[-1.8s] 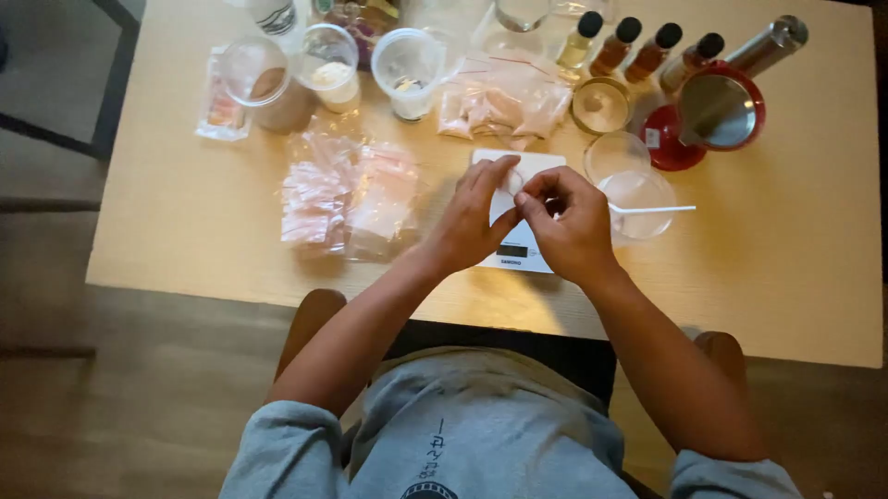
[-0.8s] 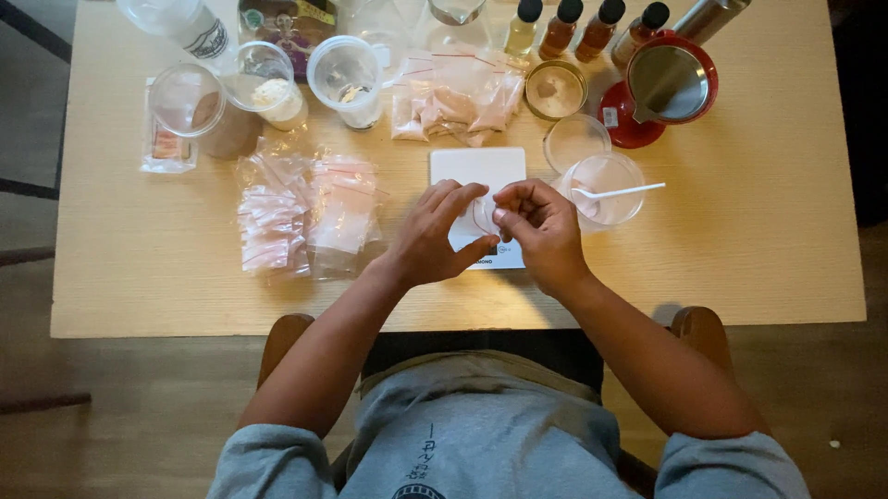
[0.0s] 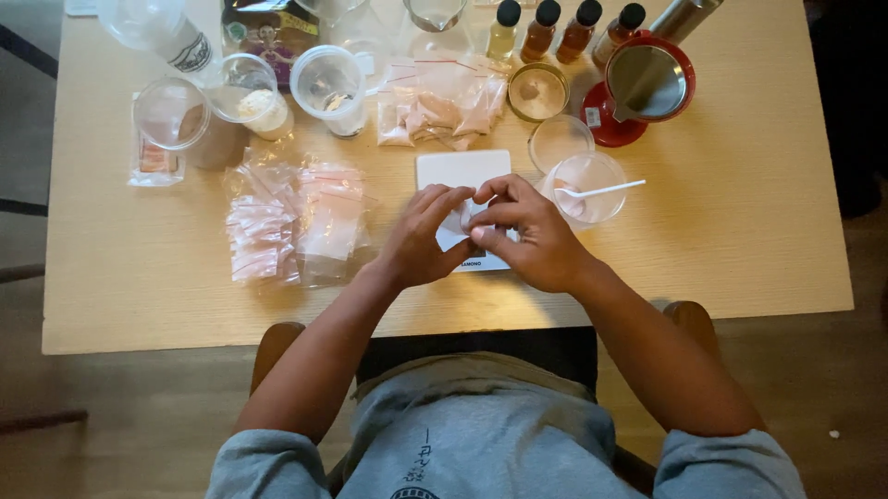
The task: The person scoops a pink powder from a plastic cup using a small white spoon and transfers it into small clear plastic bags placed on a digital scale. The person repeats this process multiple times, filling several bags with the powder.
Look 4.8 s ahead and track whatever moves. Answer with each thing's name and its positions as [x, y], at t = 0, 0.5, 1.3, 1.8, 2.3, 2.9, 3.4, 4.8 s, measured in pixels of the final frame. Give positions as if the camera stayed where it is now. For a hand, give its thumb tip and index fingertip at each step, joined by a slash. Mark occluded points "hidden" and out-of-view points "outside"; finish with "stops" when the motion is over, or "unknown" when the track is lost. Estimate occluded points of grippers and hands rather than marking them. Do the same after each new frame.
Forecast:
small white plastic spoon: [601, 190] [601, 190] [601, 190] [601, 190] [601, 190] [601, 190] [601, 190] [555, 196]
clear plastic cup of pink powder: [584, 191] [584, 191] [584, 191] [584, 191] [584, 191] [584, 191] [543, 212] [569, 214]
small clear zip bag: [463, 222] [465, 231] [465, 228] [463, 227] [458, 225] [455, 221] [485, 209] [513, 222]
left hand: [477, 236]/[476, 191] [485, 241]/[493, 193] [482, 246]/[482, 209] [480, 245]/[484, 213] [478, 237]/[480, 206] [472, 231]/[471, 202] [497, 224]/[499, 194] [528, 241]/[528, 198]
right hand: [476, 232]/[469, 230] [499, 228]/[469, 230] [478, 230]/[466, 227] [469, 233]/[467, 231] [467, 230]/[463, 229] [473, 229]/[466, 219] [554, 213]/[545, 192] [573, 186]/[564, 183]

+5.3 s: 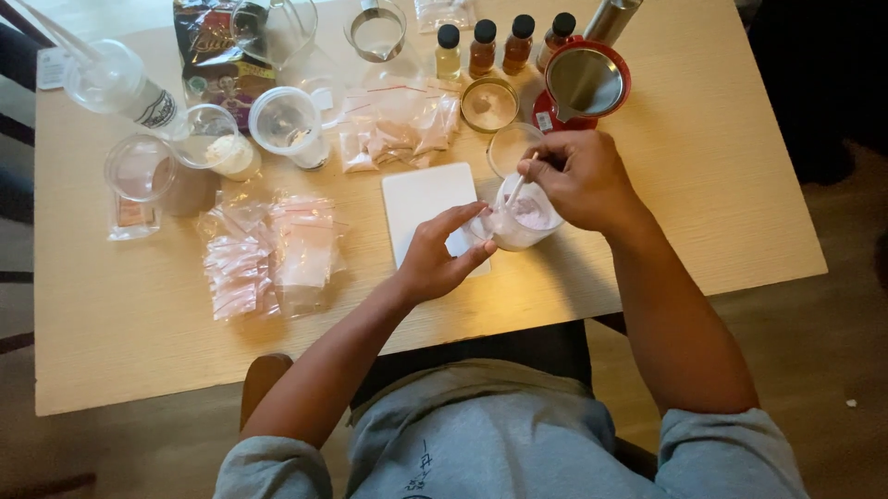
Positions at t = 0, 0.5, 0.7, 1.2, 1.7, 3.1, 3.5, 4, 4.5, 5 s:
small white plastic spoon: [518, 186] [532, 176] [538, 174] [556, 157] [516, 175] [520, 196] [535, 184] [555, 163] [530, 169] [547, 162]
small clear zip bag: [476, 227] [466, 223] [464, 223] [468, 222] [465, 222] [473, 226] [464, 222] [469, 222] [469, 223] [452, 218]
left hand: [492, 245]/[488, 204] [481, 236]/[472, 197] [482, 236]/[467, 196] [490, 234]/[466, 199] [492, 231]/[462, 201] [489, 233]/[475, 202] [485, 232]/[466, 202] [492, 232]/[470, 197] [494, 231]/[466, 196] [475, 216]/[447, 187]
right hand: [523, 165]/[520, 170] [557, 137]/[554, 141] [568, 131]/[567, 135] [600, 107]/[598, 116] [553, 131]/[550, 137] [535, 172]/[526, 173] [556, 143]/[551, 152] [596, 117]/[596, 120] [568, 125]/[561, 129] [593, 128]/[589, 121]

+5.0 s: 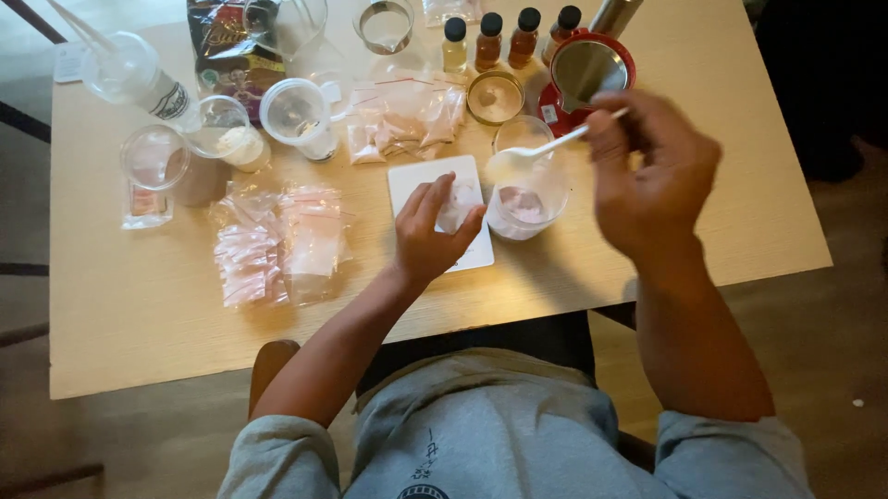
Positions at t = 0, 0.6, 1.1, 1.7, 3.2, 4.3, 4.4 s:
small white plastic spoon: [552, 144] [545, 182] [540, 207] stops
small clear zip bag: [458, 205] [419, 190] [426, 232] [436, 235] [439, 206] [424, 200] [424, 200]
left hand: [480, 203]/[454, 174] [439, 186]/[416, 170] [410, 217]/[411, 216] [419, 217]/[420, 216] [436, 232]/[430, 214] [392, 217]/[395, 185] [391, 211]/[394, 187]
right hand: [598, 110]/[593, 103] [437, 236]/[435, 179] [436, 225]/[429, 212] [450, 211]/[445, 214] [446, 213]/[446, 192] [423, 257]/[422, 255] [410, 282]/[410, 286]

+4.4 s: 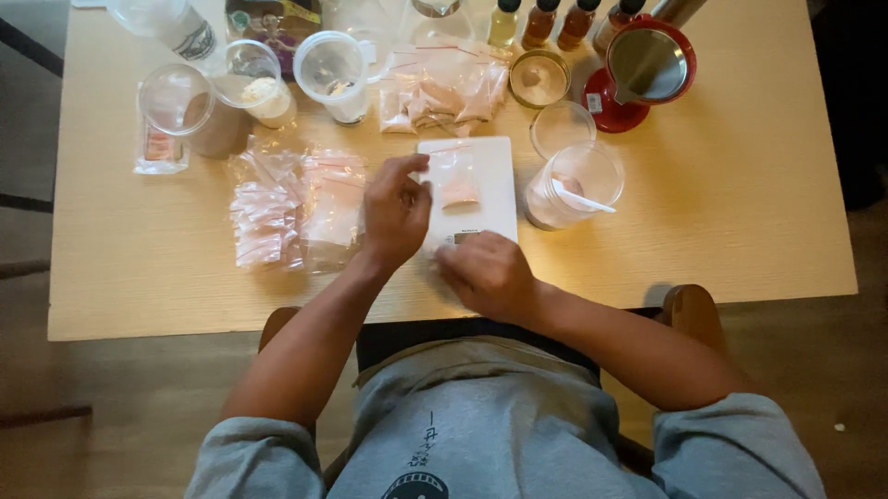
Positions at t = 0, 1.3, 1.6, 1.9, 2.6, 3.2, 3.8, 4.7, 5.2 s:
small clear zip bag: [457, 179] [460, 179] [452, 182] [469, 207] [450, 106] hidden hidden hidden hidden
small clear zip bag: hidden hidden hidden hidden hidden hidden hidden [439, 174] [473, 190]
clear pack of empty zip bags: [333, 208] [333, 208] [333, 208] [333, 208] [333, 208] [333, 208] [328, 189] [341, 206] [341, 206]
left hand: [421, 185]/[429, 160] [454, 188]/[455, 193] [447, 197]/[451, 202] [466, 226]/[452, 202] [423, 170]/[404, 132] [375, 173]/[374, 162] [348, 206]/[326, 183] [458, 194]/[430, 134] [491, 207]/[476, 156]
right hand: [437, 262]/[436, 266] [433, 277]/[431, 271] [480, 218]/[489, 188] [492, 197]/[482, 197] [449, 122]/[454, 125] [413, 149]/[414, 156] [352, 185]/[347, 171] [458, 162]/[460, 169] [490, 183]/[493, 180]

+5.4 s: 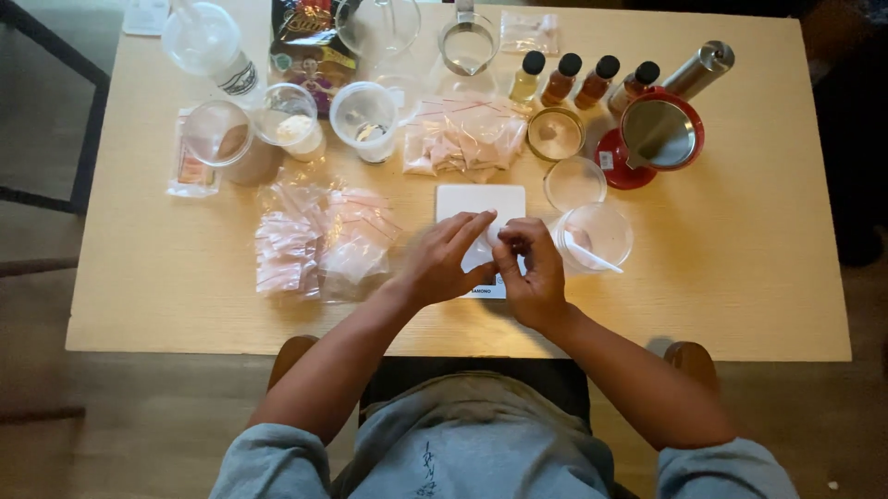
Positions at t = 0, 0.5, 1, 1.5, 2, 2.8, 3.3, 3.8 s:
left hand: [502, 262]/[496, 213] [494, 260]/[492, 211] [491, 249]/[471, 252] [483, 246]/[477, 257] [482, 246]/[476, 260] [500, 271]/[490, 220] [496, 270]/[490, 221] [489, 263]/[484, 228]
right hand: [502, 242]/[504, 232] [500, 245]/[502, 235] [498, 252]/[503, 241] [504, 248]/[510, 234] [500, 247]/[496, 252] [496, 246]/[498, 246] [507, 251]/[492, 248] [489, 265]/[482, 258]

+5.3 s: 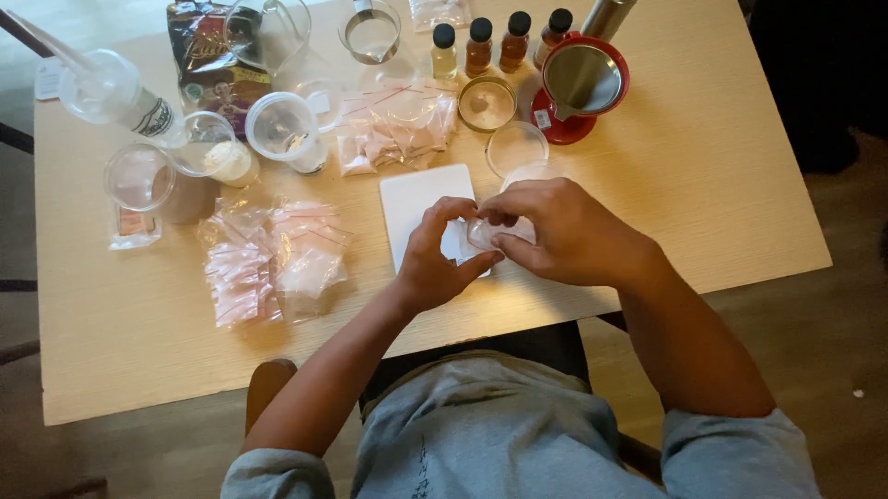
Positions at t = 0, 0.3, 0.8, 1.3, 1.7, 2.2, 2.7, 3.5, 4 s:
small white plastic spoon: hidden hidden hidden hidden [543, 213] [524, 219] [537, 197] [532, 195] [558, 175]
small clear zip bag: [475, 236] [474, 238] [484, 231] [497, 224] [493, 227] [477, 233] [469, 231] [468, 234] [459, 223]
left hand: [495, 251]/[473, 216] [497, 255]/[480, 222] [509, 248]/[489, 206] [525, 240]/[508, 194] [524, 244]/[505, 206] [504, 253]/[492, 215] [494, 244]/[478, 209] [494, 244]/[474, 213] [484, 233]/[463, 203]
right hand: [497, 239]/[483, 222] [488, 227]/[482, 211] [508, 214]/[485, 188] [522, 207]/[501, 176] [564, 235]/[563, 215] [546, 225]/[553, 226] [557, 190]/[552, 190] [566, 176]/[560, 172] [593, 153]/[592, 153]

